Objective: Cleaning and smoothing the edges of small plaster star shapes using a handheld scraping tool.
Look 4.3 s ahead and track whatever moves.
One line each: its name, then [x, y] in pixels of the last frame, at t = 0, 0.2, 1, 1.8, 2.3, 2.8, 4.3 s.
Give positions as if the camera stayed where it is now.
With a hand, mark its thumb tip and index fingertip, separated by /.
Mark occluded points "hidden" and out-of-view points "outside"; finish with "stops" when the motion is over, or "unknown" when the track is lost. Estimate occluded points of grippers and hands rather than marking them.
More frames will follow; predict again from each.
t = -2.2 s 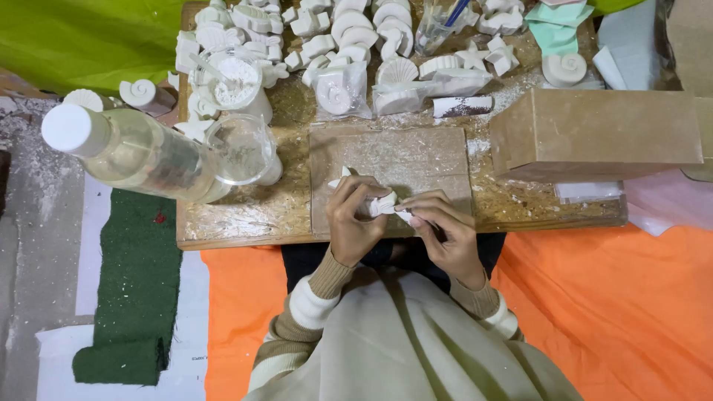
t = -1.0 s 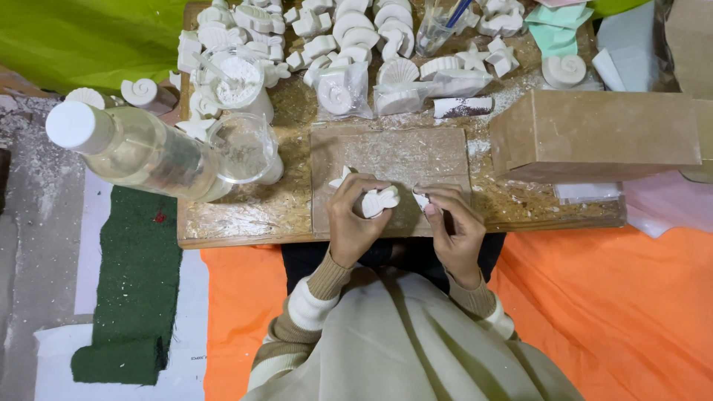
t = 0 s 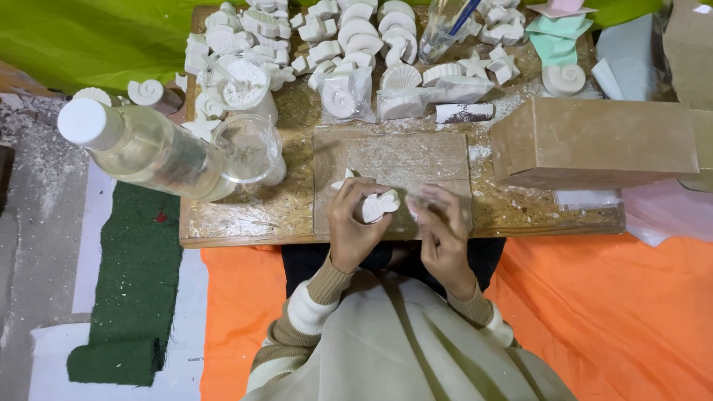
white plaster seahorse figure: [380, 205] [377, 206] [384, 208] [392, 212] [396, 215] [394, 214] [403, 223]
small rolled piece of sandpaper: [416, 207] [420, 202] [420, 216] [419, 213] [423, 213] [423, 214] [428, 216]
left hand: [389, 205]/[389, 190] [393, 206]/[388, 189] [385, 208]/[390, 195] [397, 214]/[399, 200] [404, 218]/[405, 203] [401, 216]/[404, 202] [412, 227]/[415, 211]
right hand: [424, 211]/[403, 198] [427, 201]/[414, 184] [421, 220]/[422, 222] [423, 214]/[423, 213] [427, 212]/[430, 209] [425, 214]/[428, 211] [433, 215]/[434, 213]

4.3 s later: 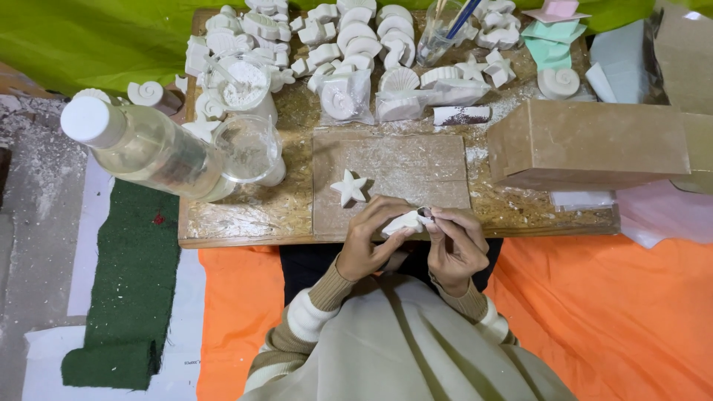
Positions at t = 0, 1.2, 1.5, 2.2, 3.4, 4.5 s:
right hand: [431, 215]/[432, 213] [432, 217]/[431, 216] [433, 217]/[431, 217] [434, 219]/[432, 220] [430, 223]/[430, 226] [431, 226]/[429, 228]

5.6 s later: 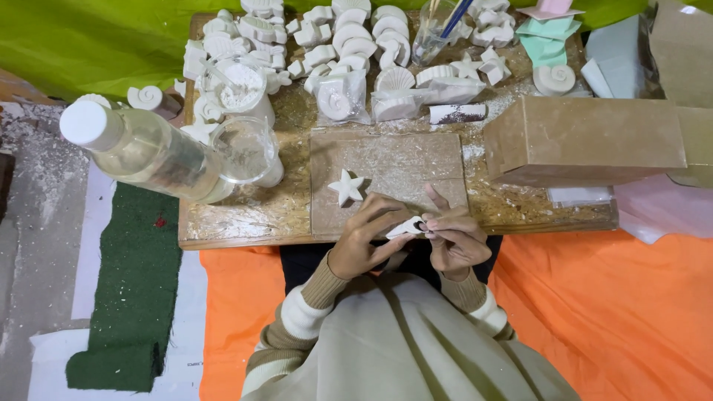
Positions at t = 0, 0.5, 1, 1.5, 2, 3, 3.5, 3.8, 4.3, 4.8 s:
left hand: [413, 232]/[413, 217] [411, 233]/[412, 217] [409, 231]/[410, 215] [403, 229]/[405, 212] [397, 228]/[403, 211] [406, 233]/[407, 218] [408, 232]/[409, 216] stops

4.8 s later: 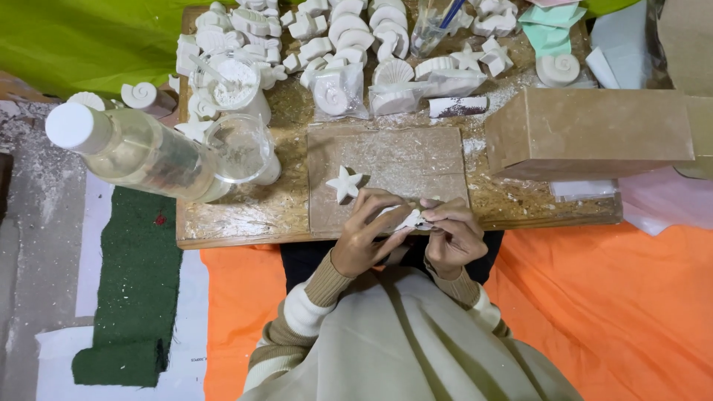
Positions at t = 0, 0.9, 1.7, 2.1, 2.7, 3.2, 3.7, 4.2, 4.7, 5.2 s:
white plaster seahorse figure: [408, 222] [404, 221] [396, 217] [386, 205] [381, 206] [375, 207] [379, 204] [392, 206] [392, 213] [376, 215]
small rolled piece of sandpaper: [426, 221] [426, 217] [447, 202] [443, 186] [425, 189] [416, 189] [418, 194] [418, 194] [418, 194] [412, 192]
left hand: [412, 225]/[413, 209] [410, 225]/[410, 210] [404, 219]/[403, 204] [393, 207]/[390, 192] [390, 207]/[387, 194] [390, 206]/[380, 192] [399, 212]/[370, 180] [394, 217]/[384, 201] [388, 220]/[389, 203] [362, 207]/[384, 199]
right hand: [435, 216]/[427, 221] [434, 205]/[426, 217] [455, 197]/[448, 203] [437, 187]/[435, 187] [425, 200]/[403, 186] [409, 209]/[397, 195] [399, 207]/[403, 188] [410, 207]/[411, 188] [407, 198]/[406, 189] [413, 204]/[409, 182]

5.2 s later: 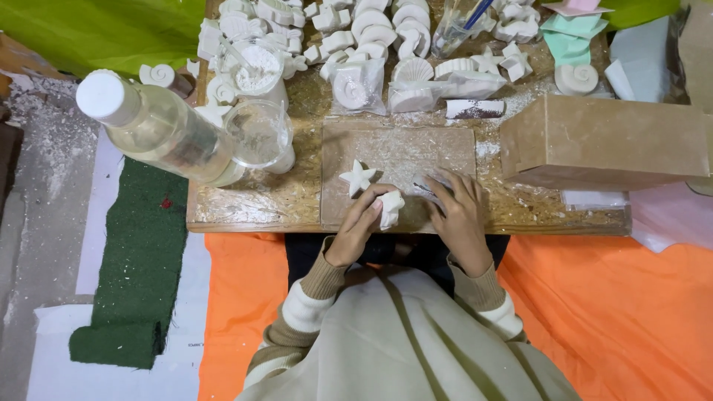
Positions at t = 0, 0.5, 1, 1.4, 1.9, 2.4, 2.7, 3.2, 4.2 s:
white plaster seahorse figure: [390, 209] [385, 208] [389, 211] [393, 213] [403, 217] [402, 217] [404, 218] [409, 220] [413, 221]
small rolled piece of sandpaper: [429, 188] [422, 206] [417, 214] [421, 214] [430, 208] [429, 212] [431, 214] stops
left hand: [376, 201]/[398, 193] [391, 213]/[397, 205] [400, 214]/[404, 203] [406, 215]/[407, 204] [417, 219]/[416, 206] [417, 219]/[416, 204] [418, 220]/[416, 204] [423, 223]/[419, 203] [426, 223]/[422, 206]
right hand: [426, 201]/[423, 178] [418, 214]/[422, 211] [413, 217]/[421, 213] [421, 214]/[427, 211] [431, 206]/[436, 207] [431, 209]/[430, 212] [431, 212]/[430, 212] [431, 214]/[433, 221] [439, 206]/[435, 214]

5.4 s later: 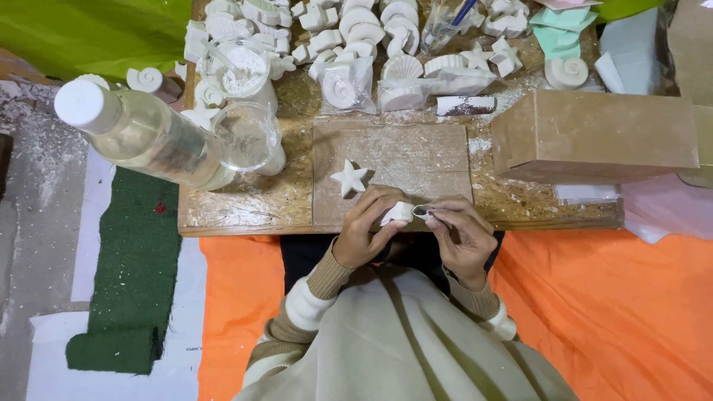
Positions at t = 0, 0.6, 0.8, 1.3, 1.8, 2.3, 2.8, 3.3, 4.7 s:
white plaster seahorse figure: [397, 214] [399, 216] [401, 218] [403, 219] [404, 219] [406, 220] stops
left hand: [406, 216]/[408, 199] [411, 218]/[410, 199] [413, 221]/[413, 202] [416, 223]/[415, 205] [416, 223]/[415, 204] [416, 224]/[417, 205] [417, 225]/[417, 206] stops

